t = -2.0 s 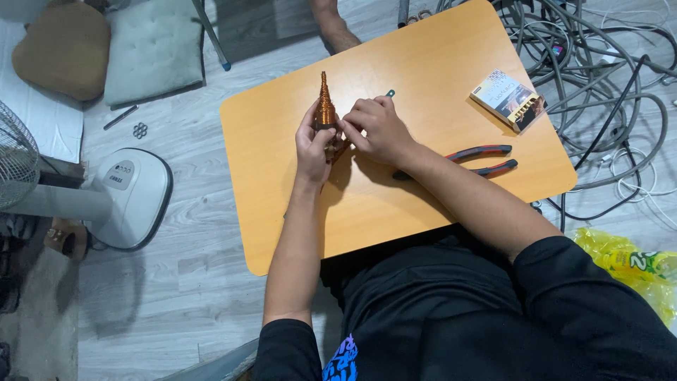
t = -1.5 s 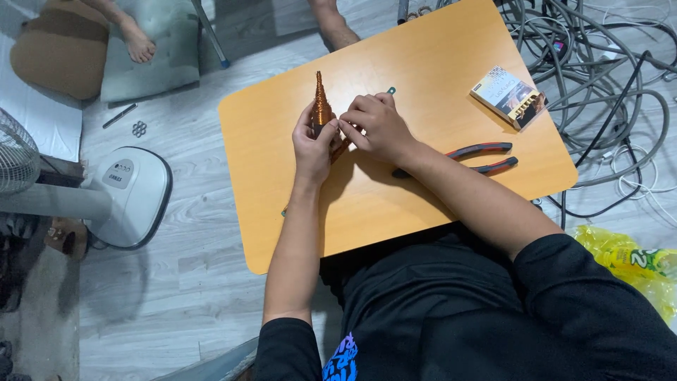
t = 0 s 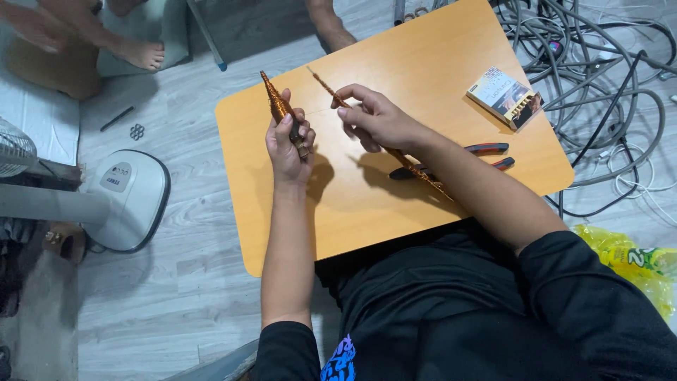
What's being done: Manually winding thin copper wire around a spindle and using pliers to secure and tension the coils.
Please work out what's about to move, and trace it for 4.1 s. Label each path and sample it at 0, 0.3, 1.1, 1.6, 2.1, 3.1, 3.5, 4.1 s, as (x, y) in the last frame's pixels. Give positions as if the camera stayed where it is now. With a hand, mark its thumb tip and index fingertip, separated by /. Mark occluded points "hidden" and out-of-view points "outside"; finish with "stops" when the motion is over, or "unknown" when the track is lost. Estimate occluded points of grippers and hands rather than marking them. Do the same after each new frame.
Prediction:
tapered copper-wound spindle: (284, 112) (286, 112) (291, 116) (291, 118) (294, 120) (295, 119) (296, 117) (302, 116)
small printed box: (504, 98) (504, 98) (522, 93) (583, 235) (566, 253) (577, 143) hidden hidden
left hand: (287, 115)/(284, 92) (291, 115)/(288, 93) (296, 116)/(295, 99) (295, 119)/(294, 103) (299, 119)/(297, 102) (299, 120)/(299, 102) (302, 118)/(300, 100) (308, 118)/(305, 98)
right hand: (343, 110)/(333, 102) (345, 106)/(332, 86) (516, 107)/(508, 82) (545, 195)/(557, 172) (545, 241)/(561, 222) (555, 153)/(595, 131) (531, 120)/(543, 127) (517, 110)/(526, 107)

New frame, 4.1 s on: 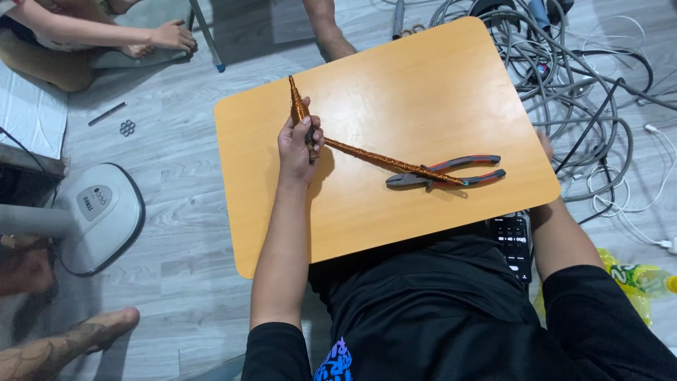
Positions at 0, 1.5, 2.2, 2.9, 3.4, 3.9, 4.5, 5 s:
tapered copper-wound spindle: (301, 116) (302, 116) (310, 119) (313, 116) (320, 110) stops
long stick of copper wire: (388, 161) (388, 161) (402, 130) (403, 131) (403, 131) (405, 132) (404, 134) (412, 134)
left hand: (307, 118)/(306, 99) (307, 118)/(306, 98) (322, 128)/(313, 101) (320, 124)/(314, 112) (316, 119)/(320, 109) (318, 122)/(327, 108) (315, 119)/(325, 109) (313, 114)/(320, 121)
right hand: (506, 124)/(514, 123) (339, 124)/(337, 131) (344, 120)/(371, 132) (345, 121)/(370, 135) (344, 118)/(370, 134) (345, 116)/(370, 132) (344, 118)/(369, 134) (342, 123)/(360, 137)

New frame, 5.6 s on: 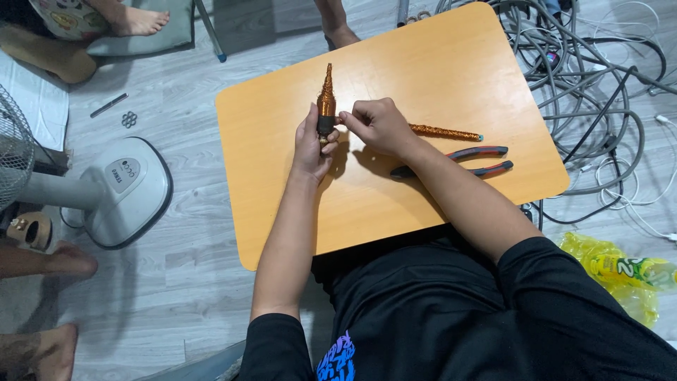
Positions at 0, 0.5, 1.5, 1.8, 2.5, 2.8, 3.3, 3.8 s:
left hand: (310, 102)/(327, 112) (315, 112)/(330, 108) (314, 109)/(321, 111) (318, 105)/(331, 106) (323, 114)/(330, 110) stops

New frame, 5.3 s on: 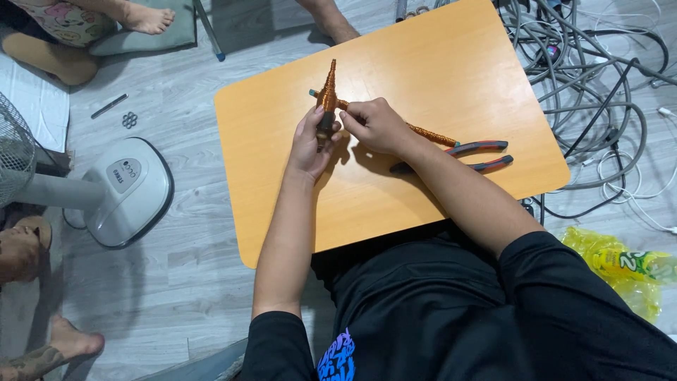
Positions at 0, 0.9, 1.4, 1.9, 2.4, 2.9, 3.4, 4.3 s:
left hand: (321, 106)/(325, 108) (320, 109)/(331, 104) (318, 111)/(330, 103) (318, 110)/(329, 101) (333, 120)/(322, 109) (330, 116)/(321, 105) (329, 111)/(332, 110) (323, 116)/(335, 110)

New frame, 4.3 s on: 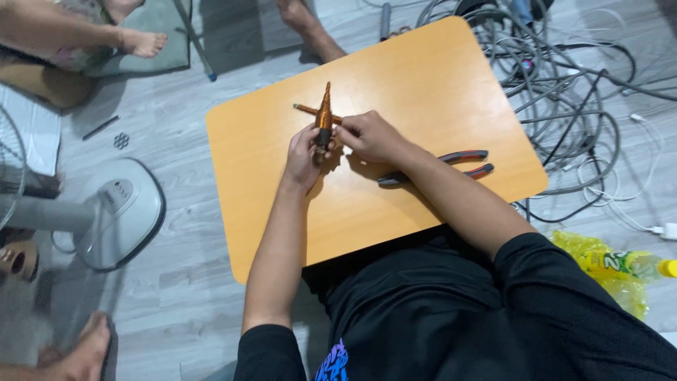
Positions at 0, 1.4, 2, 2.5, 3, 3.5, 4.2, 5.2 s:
left hand: (316, 130)/(327, 124) (312, 123)/(321, 116) (309, 119)/(318, 124) (310, 116)/(319, 120) (316, 122)/(323, 119) (322, 128)/(327, 122) (319, 121)/(326, 123) (322, 126)/(325, 118)

